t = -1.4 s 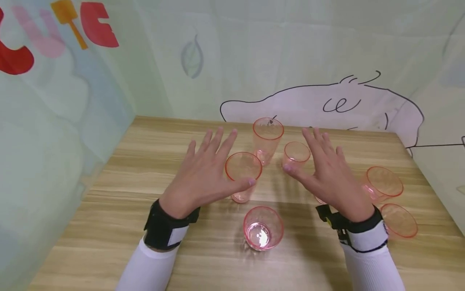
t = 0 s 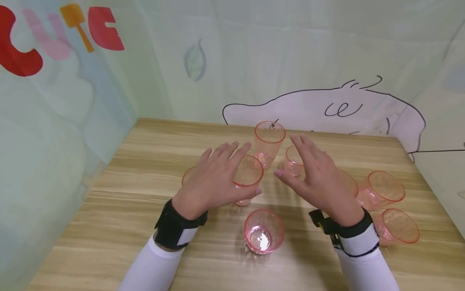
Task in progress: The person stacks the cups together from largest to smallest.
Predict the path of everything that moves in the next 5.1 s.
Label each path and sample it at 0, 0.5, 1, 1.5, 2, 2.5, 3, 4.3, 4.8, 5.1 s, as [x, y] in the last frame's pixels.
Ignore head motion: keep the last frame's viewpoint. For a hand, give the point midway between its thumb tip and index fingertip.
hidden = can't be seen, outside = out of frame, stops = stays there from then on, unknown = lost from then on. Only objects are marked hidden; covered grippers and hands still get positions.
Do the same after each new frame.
right hand: [275, 155] [269, 154] [266, 152] [263, 144] [257, 139] [260, 137] [262, 138] [259, 144] stops

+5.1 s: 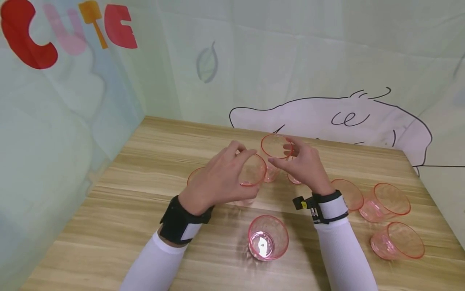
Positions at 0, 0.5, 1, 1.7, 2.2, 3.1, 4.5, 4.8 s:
tall pink transparent cup: [273, 157] [273, 159] [273, 159] [276, 163] [276, 165] [276, 167] [275, 172] [276, 173]
tall pink transparent cup: [248, 178] [244, 170] [245, 166] [244, 162] [243, 161] [240, 157] [248, 149] [252, 148]
left hand: [246, 169] [243, 162] [242, 160] [238, 154] [238, 153] [234, 149] [236, 141] [239, 142]
right hand: [267, 148] [267, 151] [265, 150] [268, 154] [269, 157] [269, 159] [268, 163] [268, 163]

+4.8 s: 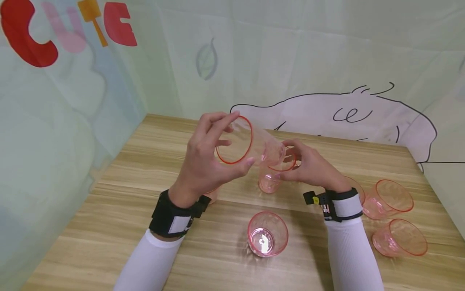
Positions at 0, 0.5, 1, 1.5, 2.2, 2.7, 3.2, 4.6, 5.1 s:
tall pink transparent cup: [275, 170] [274, 170] [272, 173] [272, 173] [267, 178] [265, 179] stops
tall pink transparent cup: [250, 144] [254, 146] [258, 147] [266, 149] [265, 154] [266, 156] [268, 161] [269, 164] [269, 164]
left hand: [237, 138] [243, 140] [248, 140] [258, 143] [259, 148] [263, 149] [266, 153] [267, 157] [263, 155]
right hand: [268, 160] [268, 161] [266, 162] [264, 164] [259, 167] [258, 170] stops

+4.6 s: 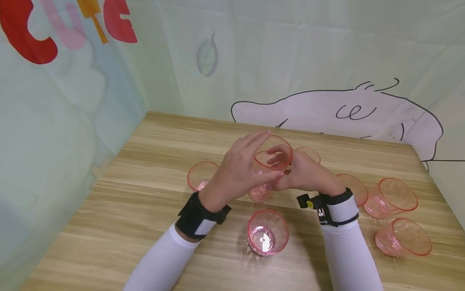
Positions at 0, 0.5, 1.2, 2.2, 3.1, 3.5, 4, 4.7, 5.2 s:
left hand: [267, 155] [264, 153] [246, 143] [228, 137] [225, 148] [220, 153] [218, 156] [216, 163] [213, 171]
right hand: [260, 171] [259, 171] [261, 170] [260, 160] [261, 161] stops

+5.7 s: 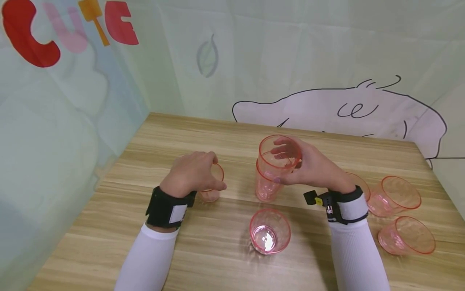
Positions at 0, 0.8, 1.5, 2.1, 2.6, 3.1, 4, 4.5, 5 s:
pale pink transparent cup: [210, 183] [216, 170] [223, 156] [226, 141] [229, 138] [233, 136] [254, 136] [262, 136] [268, 136]
left hand: [212, 174] [216, 163] [225, 149] [220, 129] [216, 125] [219, 124] [238, 127] [251, 127] [265, 127]

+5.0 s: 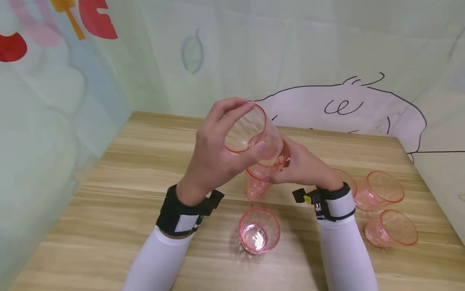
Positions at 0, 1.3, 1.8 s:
pale pink transparent cup: [254, 134] [269, 146] [272, 145]
left hand: [251, 125] [273, 138] [276, 137]

